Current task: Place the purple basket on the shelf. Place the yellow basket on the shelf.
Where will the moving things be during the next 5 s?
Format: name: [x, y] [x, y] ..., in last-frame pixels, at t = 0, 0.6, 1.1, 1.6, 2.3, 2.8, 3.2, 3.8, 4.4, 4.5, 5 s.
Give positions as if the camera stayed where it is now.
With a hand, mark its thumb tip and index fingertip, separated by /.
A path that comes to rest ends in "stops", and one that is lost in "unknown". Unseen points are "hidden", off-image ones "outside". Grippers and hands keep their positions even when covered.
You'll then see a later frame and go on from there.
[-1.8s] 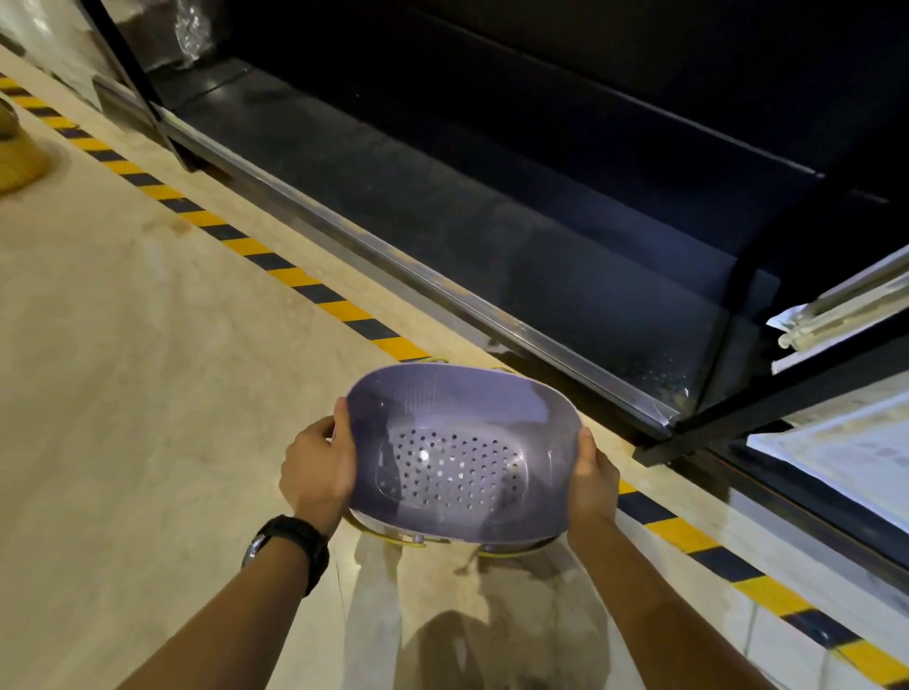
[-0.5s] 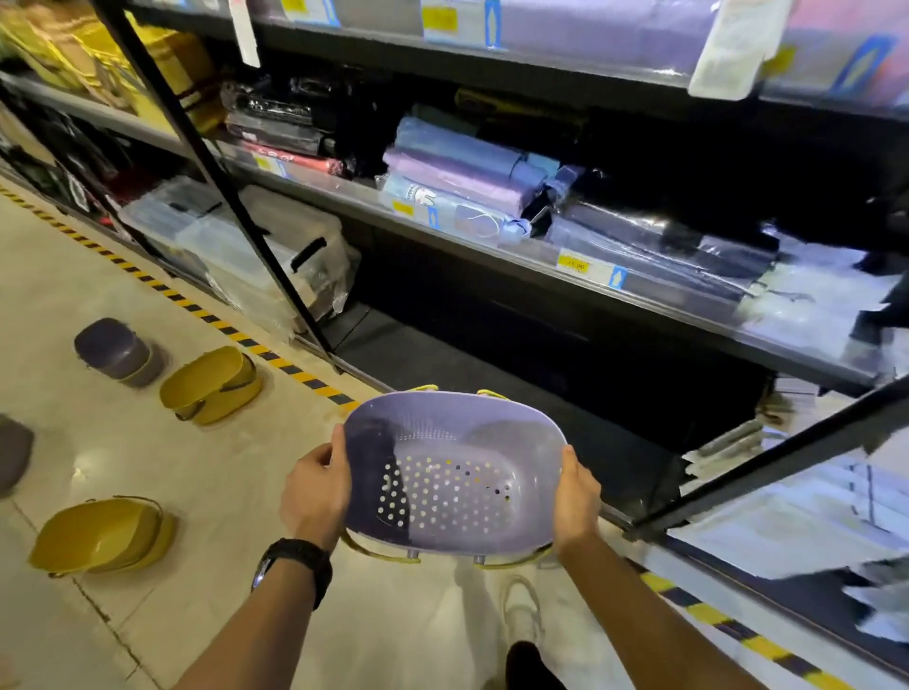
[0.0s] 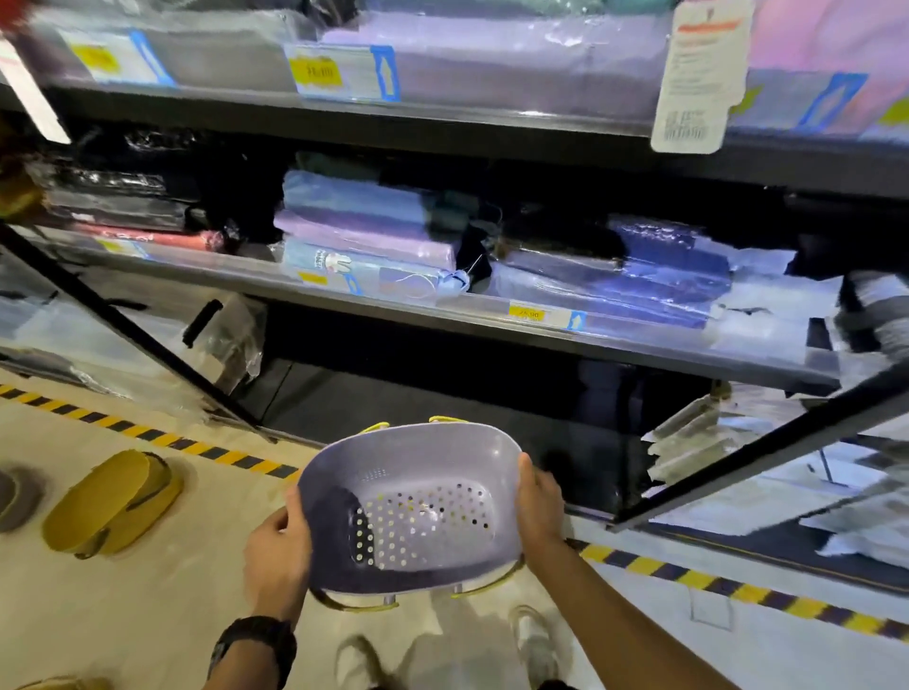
purple perforated basket: [412, 509] [355, 511] [404, 513] [419, 508] [428, 505] stops
left hand: [289, 485]/[312, 536] [274, 456]/[283, 475] [345, 478]/[351, 491] [366, 476]/[370, 490] [375, 470]/[366, 449] [379, 482]/[395, 445] [451, 594]/[490, 553] outside outside outside outside
right hand: [529, 458]/[510, 477] [421, 508]/[415, 512] [450, 509]/[440, 512] [463, 504]/[453, 507] [443, 498]/[473, 482] [435, 506]/[474, 479] [483, 681]/[552, 680] outside outside outside outside

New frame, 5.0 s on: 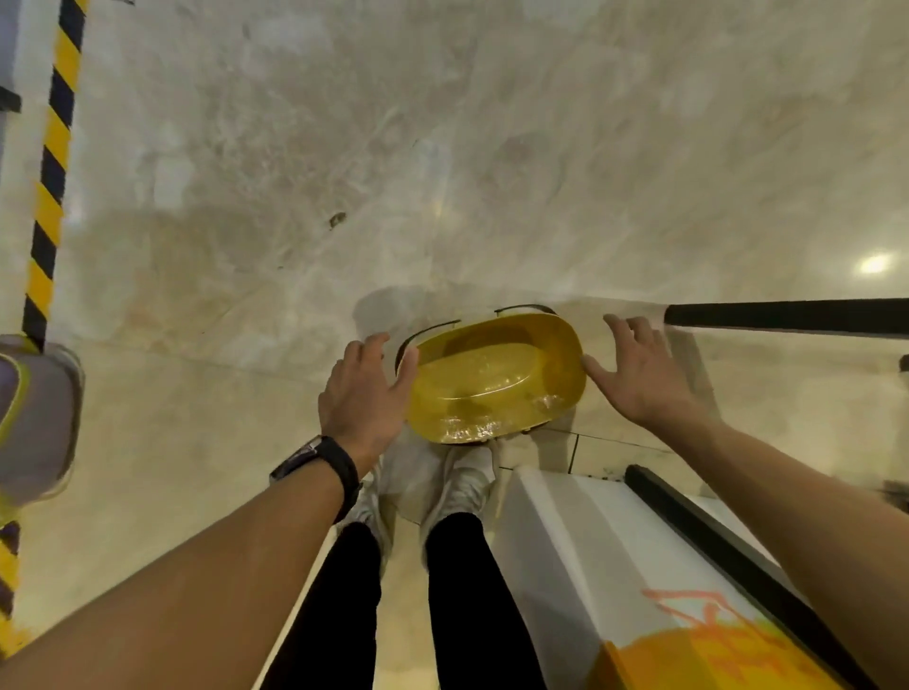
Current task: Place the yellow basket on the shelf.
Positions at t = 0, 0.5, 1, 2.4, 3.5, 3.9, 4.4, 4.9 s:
yellow perforated basket: [491, 377] [489, 374] [472, 351] outside outside outside outside outside
left hand: [412, 347]/[387, 331] [392, 365]/[408, 379] [334, 322]/[357, 370] outside outside outside outside outside
right hand: [579, 351]/[609, 315] [574, 330]/[557, 338] [595, 292]/[566, 327] outside outside outside outside outside

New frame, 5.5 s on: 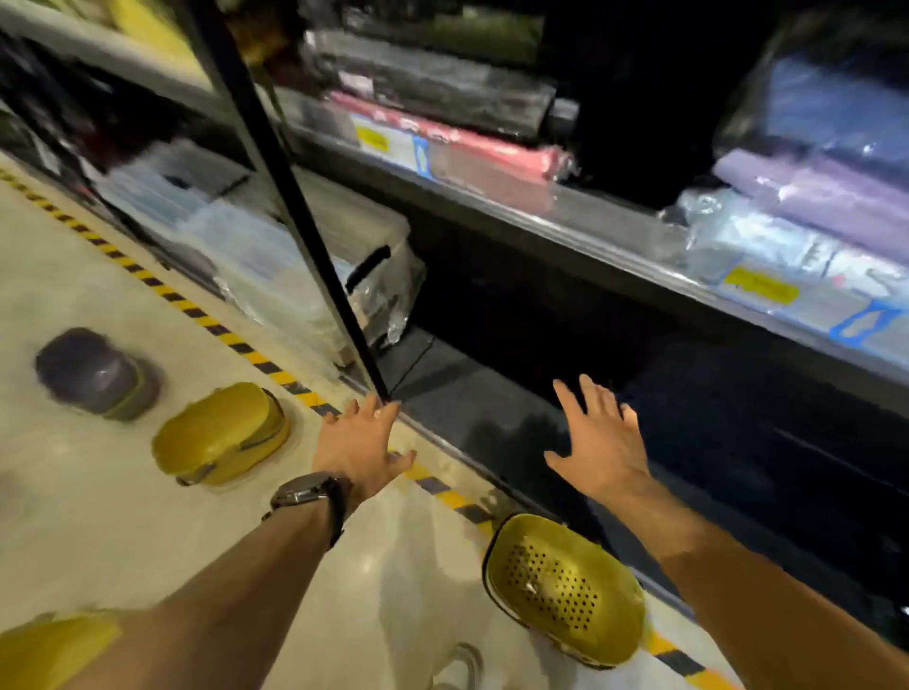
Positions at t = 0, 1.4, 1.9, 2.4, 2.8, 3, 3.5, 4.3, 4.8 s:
yellow perforated basket: [220, 434] [220, 434] [220, 434] [220, 434] [220, 434] [220, 434] [224, 433] [121, 345] [71, 332]
left hand: [416, 447]/[396, 399] outside outside outside outside [102, 411]/[102, 422] [147, 444]/[170, 455] [3, 351]/[40, 363] outside
right hand: [541, 443]/[562, 371] outside outside outside [98, 334]/[130, 310] [193, 376]/[219, 360] [257, 384]/[260, 404] [174, 281]/[175, 306] [149, 264]/[145, 292]

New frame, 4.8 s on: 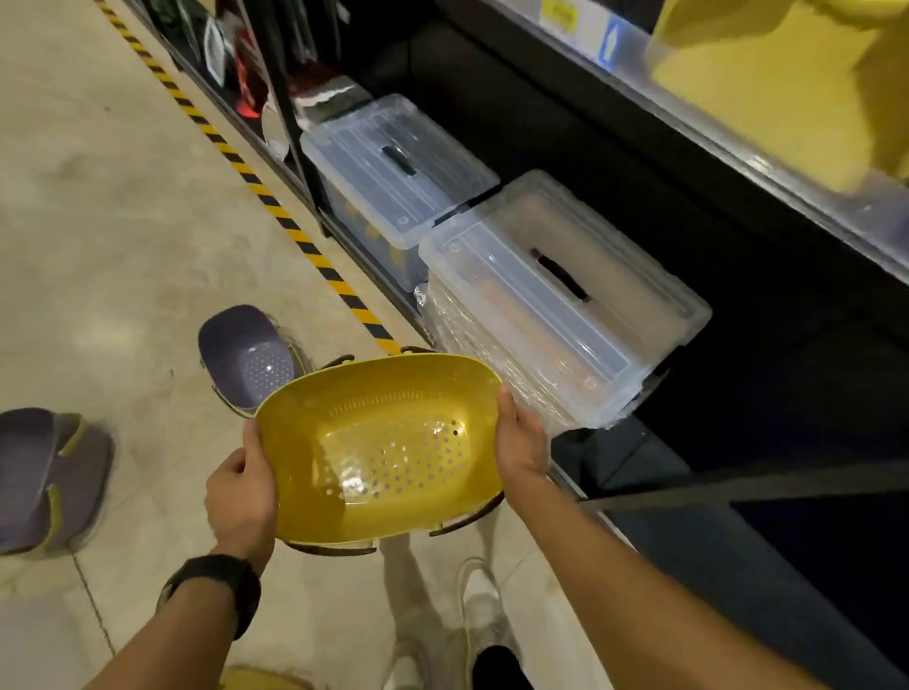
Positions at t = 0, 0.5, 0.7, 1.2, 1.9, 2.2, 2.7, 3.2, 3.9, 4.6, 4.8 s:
yellow perforated basket: [381, 450] [577, 545] [734, 685] outside outside outside outside outside outside stops
left hand: [245, 420]/[278, 458] [517, 449]/[483, 469] [735, 598]/[643, 572] outside outside outside outside outside outside outside outside
right hand: [508, 384]/[480, 412] [805, 617]/[742, 601] outside outside outside outside outside outside outside outside outside

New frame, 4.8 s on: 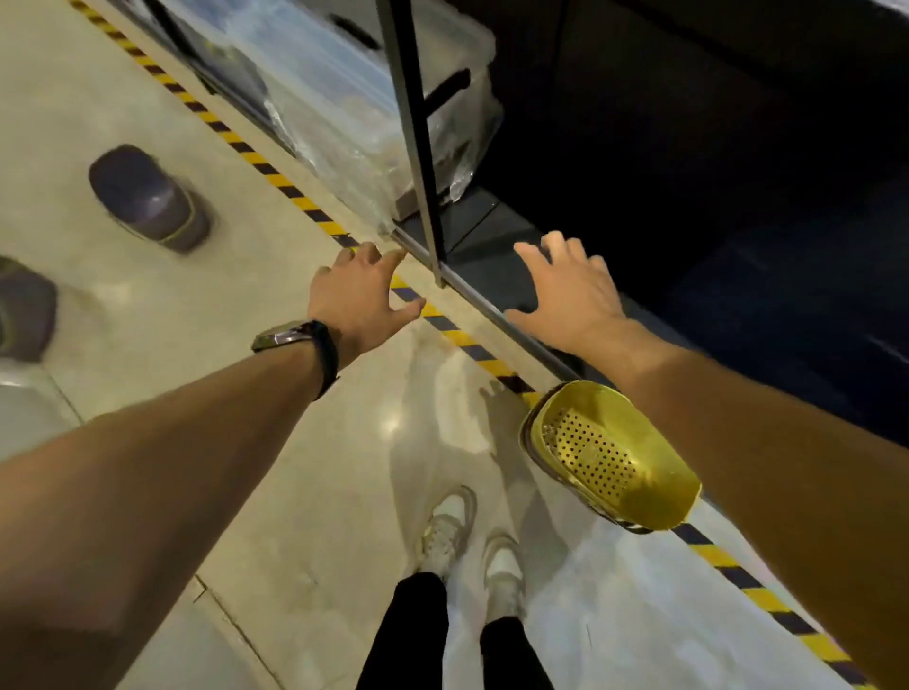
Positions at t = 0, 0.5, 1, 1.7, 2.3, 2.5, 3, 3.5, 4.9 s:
left hand: [425, 297]/[399, 250] [98, 378]/[52, 336] outside outside outside outside outside outside [192, 485]/[203, 466]
right hand: [502, 310]/[520, 240] [190, 357]/[174, 278] outside outside outside outside outside outside [69, 475]/[89, 473]

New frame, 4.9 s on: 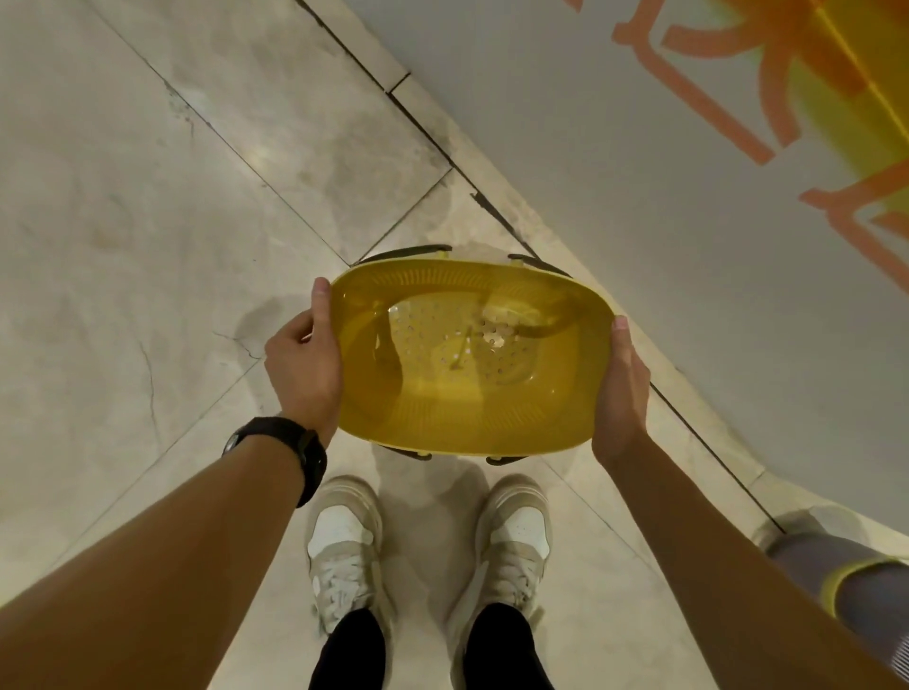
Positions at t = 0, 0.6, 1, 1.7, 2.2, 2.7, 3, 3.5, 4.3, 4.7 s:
yellow perforated basket: [469, 356] [445, 341] [94, 104] hidden hidden hidden hidden hidden hidden hidden
left hand: [313, 282]/[345, 324] [207, 266]/[263, 355] unknown
right hand: [620, 321]/[592, 323] [661, 269]/[622, 283] unknown

